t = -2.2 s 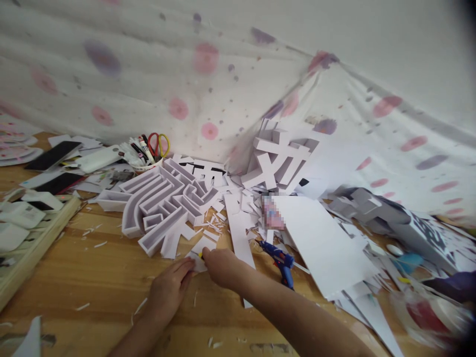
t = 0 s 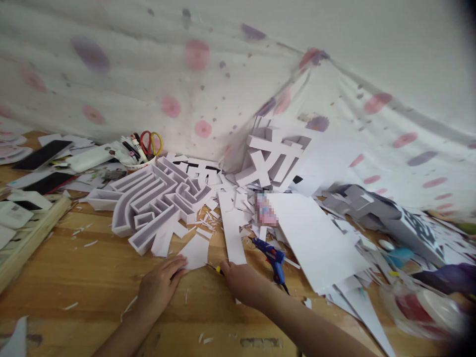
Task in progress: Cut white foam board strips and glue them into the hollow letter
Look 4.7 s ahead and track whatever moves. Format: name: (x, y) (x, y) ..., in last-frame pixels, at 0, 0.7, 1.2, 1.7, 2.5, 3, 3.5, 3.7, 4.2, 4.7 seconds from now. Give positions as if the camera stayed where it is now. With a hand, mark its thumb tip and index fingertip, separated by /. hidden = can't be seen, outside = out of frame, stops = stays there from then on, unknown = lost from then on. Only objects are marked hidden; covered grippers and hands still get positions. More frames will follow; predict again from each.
yellow and black utility knife: (219, 270) (217, 248) (221, 254) (225, 260) stops
small four-sided white foam board piece: (197, 249) (200, 251) (195, 261) (199, 266) (203, 245) (198, 252) (175, 254) (173, 253) (169, 241) (172, 240)
triangular white foam board piece: hidden hidden hidden (187, 274) (180, 276) (168, 301) stops
left hand: (184, 267)/(187, 263) (196, 267)/(191, 245) (185, 274)/(181, 245) (189, 268)/(185, 241) (184, 265)/(184, 260) (182, 261)/(183, 255) (171, 249)/(173, 248) (170, 240)/(170, 235) (145, 231)/(148, 223) (147, 233)/(151, 226)
right hand: (236, 282)/(224, 273) (219, 257)/(222, 235) (204, 235)/(202, 242) (197, 241)/(192, 252) (205, 251)/(205, 245) (199, 242)/(202, 239) (174, 282)/(173, 236) (171, 271)/(173, 230) (161, 262)/(170, 226) (164, 261)/(173, 227)

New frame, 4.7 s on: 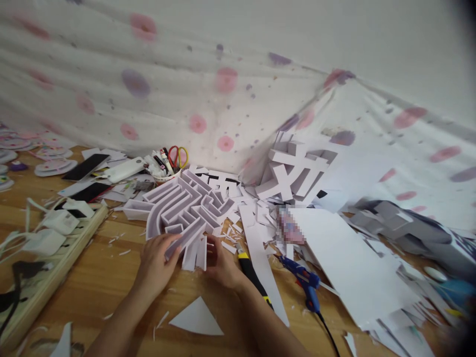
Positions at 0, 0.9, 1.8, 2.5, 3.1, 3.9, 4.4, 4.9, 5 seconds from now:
small four-sided white foam board piece: (202, 253) (203, 251) (193, 258) (197, 253) stops
left hand: (179, 245)/(181, 237) (211, 262)/(211, 239) (191, 251)/(191, 251) (191, 255)/(190, 258) stops
right hand: (196, 275)/(202, 239) (210, 245)/(206, 239) (194, 246)/(200, 239) (215, 255)/(212, 250) (214, 258)/(209, 254) (214, 259)/(207, 253) (210, 253)/(202, 248) (207, 248)/(199, 245) (207, 248)/(198, 244)

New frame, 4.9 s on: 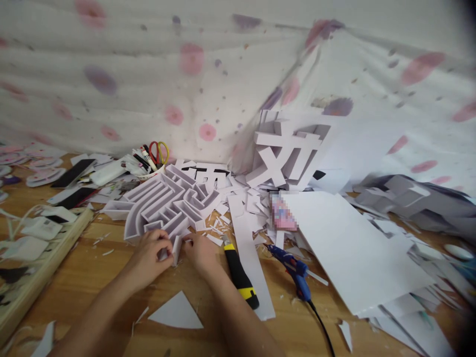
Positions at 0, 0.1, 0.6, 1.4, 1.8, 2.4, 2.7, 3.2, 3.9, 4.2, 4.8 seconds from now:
yellow and black utility knife: (239, 275) (239, 275) (239, 275) (240, 275) (225, 269) (220, 257) (228, 257) (232, 262) (230, 261) (223, 284) (222, 276)
small four-sided white foam board piece: (177, 249) (177, 249) (178, 248) (184, 255) (193, 265) (189, 265) (173, 272) (172, 294) (192, 268) (191, 265) (192, 261)
left hand: (169, 253)/(170, 255) (169, 253)/(170, 255) (171, 252)/(170, 257) (171, 266)/(163, 273) (180, 279)/(172, 282) (196, 281)/(201, 260) (175, 286)/(193, 264) (163, 297)/(205, 294) (196, 284)/(202, 265) (199, 286)/(199, 256) (195, 282)/(199, 253)
right hand: (189, 243)/(182, 240) (189, 243)/(181, 240) (194, 239)/(185, 232) (231, 256)/(232, 248) (213, 249)/(216, 240) (216, 259)/(212, 256) (224, 258)/(222, 261) (231, 263)/(228, 265) (224, 260)/(226, 263) (210, 288)/(206, 284) (212, 275)/(209, 272)

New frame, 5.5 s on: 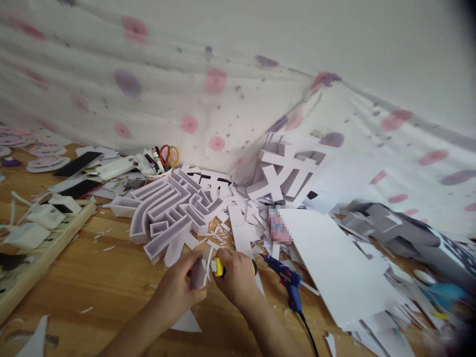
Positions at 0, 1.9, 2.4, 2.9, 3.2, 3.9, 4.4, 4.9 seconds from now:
yellow and black utility knife: (229, 267) (238, 259) (233, 255) (240, 266) stops
small four-sided white foam board piece: (199, 272) (202, 280) (162, 252) (178, 251) (182, 247) (178, 249) stops
left hand: (198, 281)/(208, 256) (207, 286)/(210, 266) (167, 227)/(172, 230) unknown
right hand: (218, 268)/(216, 264) (225, 256)/(225, 254) (226, 249)/(227, 235) (168, 277)/(183, 235) (180, 265)/(189, 233) (177, 268)/(184, 235) (179, 271)/(189, 232) (180, 270)/(189, 232)

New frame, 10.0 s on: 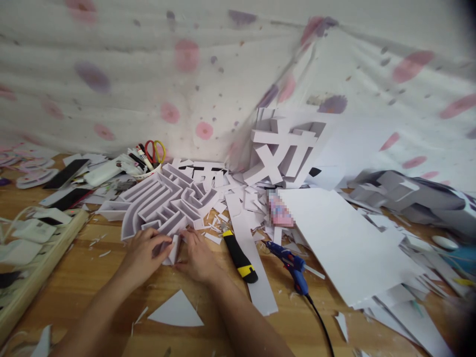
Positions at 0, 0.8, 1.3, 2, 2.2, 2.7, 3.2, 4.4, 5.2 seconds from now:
yellow and black utility knife: (239, 256) (239, 256) (233, 249) (210, 289) (211, 290) (211, 284) (213, 281) (235, 244) (242, 250)
small four-sided white foam board piece: (174, 249) (177, 256) (183, 260) (186, 270) (187, 271) (189, 273) (191, 277) (190, 271) (172, 247)
left hand: (169, 244)/(171, 241) (181, 258)/(187, 245) (190, 274)/(188, 245) (189, 284)/(190, 251) (190, 286)/(191, 251) (187, 290)/(193, 256) (195, 291)/(197, 260) (197, 278)/(191, 247) (172, 239)/(177, 236)
right hand: (175, 268)/(178, 232) (200, 260)/(196, 233) (234, 257)/(232, 242) (215, 294)/(209, 286) (216, 294)/(211, 287) (215, 288)/(213, 284) (217, 286)/(211, 281) (232, 242)/(233, 237) (165, 265)/(170, 235)

